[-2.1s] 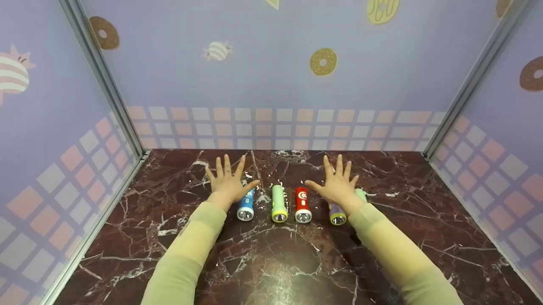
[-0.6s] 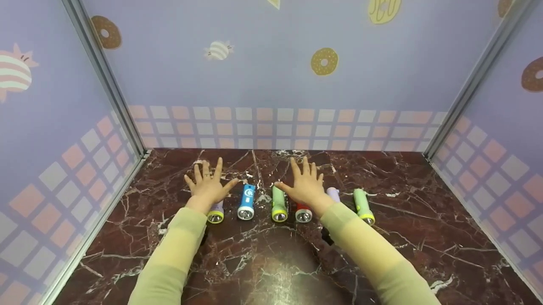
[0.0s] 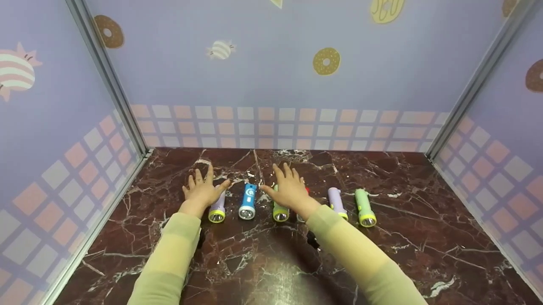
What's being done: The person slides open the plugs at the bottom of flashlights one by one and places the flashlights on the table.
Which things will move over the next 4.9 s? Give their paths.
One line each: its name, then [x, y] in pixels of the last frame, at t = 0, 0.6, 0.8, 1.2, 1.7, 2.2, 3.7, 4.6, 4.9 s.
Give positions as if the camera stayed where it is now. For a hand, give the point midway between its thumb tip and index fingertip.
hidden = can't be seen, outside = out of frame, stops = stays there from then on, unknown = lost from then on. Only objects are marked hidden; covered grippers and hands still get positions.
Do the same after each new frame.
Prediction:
purple flashlight with yellow rim: [218, 205] [218, 205] [218, 205] [218, 205] [218, 205] [218, 204] [216, 204] [224, 193] [228, 190]
left hand: [216, 168] [211, 174] [210, 174] [209, 178] [212, 184] [214, 187] [214, 192] [218, 178] [223, 176]
right hand: [265, 171] [247, 181] [240, 184] [232, 188] [222, 192] [219, 199] [218, 206] [225, 192] [229, 189]

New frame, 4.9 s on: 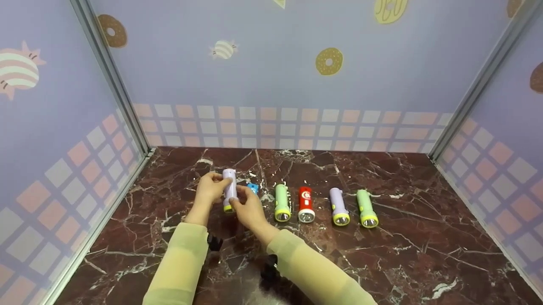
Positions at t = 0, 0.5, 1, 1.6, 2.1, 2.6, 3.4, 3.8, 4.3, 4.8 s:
purple flashlight with yellow rim: [230, 190] [240, 189] [252, 189] [267, 190] [280, 194] [291, 197] [296, 203] stops
left hand: [224, 175] [235, 174] [247, 174] [261, 175] [274, 178] [286, 181] [291, 187] [292, 189] [291, 179] [292, 180]
right hand: [230, 189] [241, 186] [253, 184] [267, 184] [280, 187] [291, 190] [296, 194] stops

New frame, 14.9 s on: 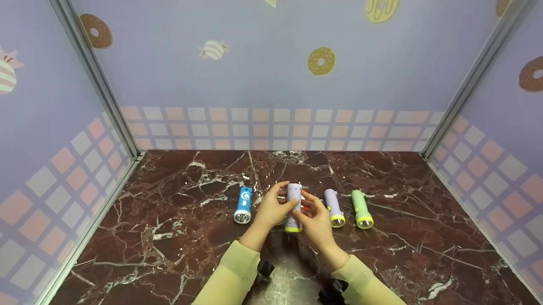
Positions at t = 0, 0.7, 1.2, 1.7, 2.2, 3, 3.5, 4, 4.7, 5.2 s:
purple flashlight with yellow rim: [294, 208] [288, 203] [284, 200] [283, 200] [283, 201] [279, 198] [273, 194] [264, 193] [249, 189] [238, 189]
left hand: [291, 189] [286, 184] [281, 181] [279, 180] [278, 181] [275, 179] [268, 175] [260, 174] [245, 172] [234, 172]
right hand: [294, 198] [292, 198] [288, 201] [286, 202] [285, 203] [281, 200] [275, 196] [266, 193] [250, 189] [239, 189]

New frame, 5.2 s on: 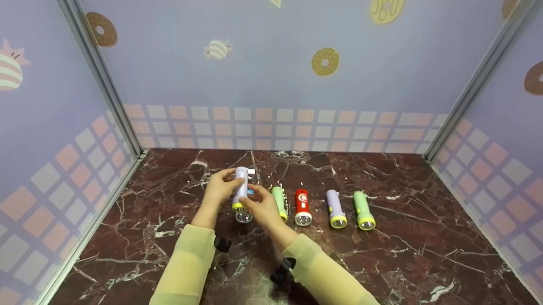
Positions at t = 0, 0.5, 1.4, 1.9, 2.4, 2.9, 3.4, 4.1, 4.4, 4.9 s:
purple flashlight with yellow rim: [240, 188] [230, 190] [218, 196] [214, 200] [214, 204] stops
left hand: [237, 171] [227, 173] [214, 179] [211, 185] [211, 188] [211, 190] [211, 190] [210, 190] [208, 186] [213, 173]
right hand: [241, 188] [232, 190] [221, 204] [217, 212] [216, 216] [213, 217] [215, 216] [218, 210] [220, 205] [232, 194]

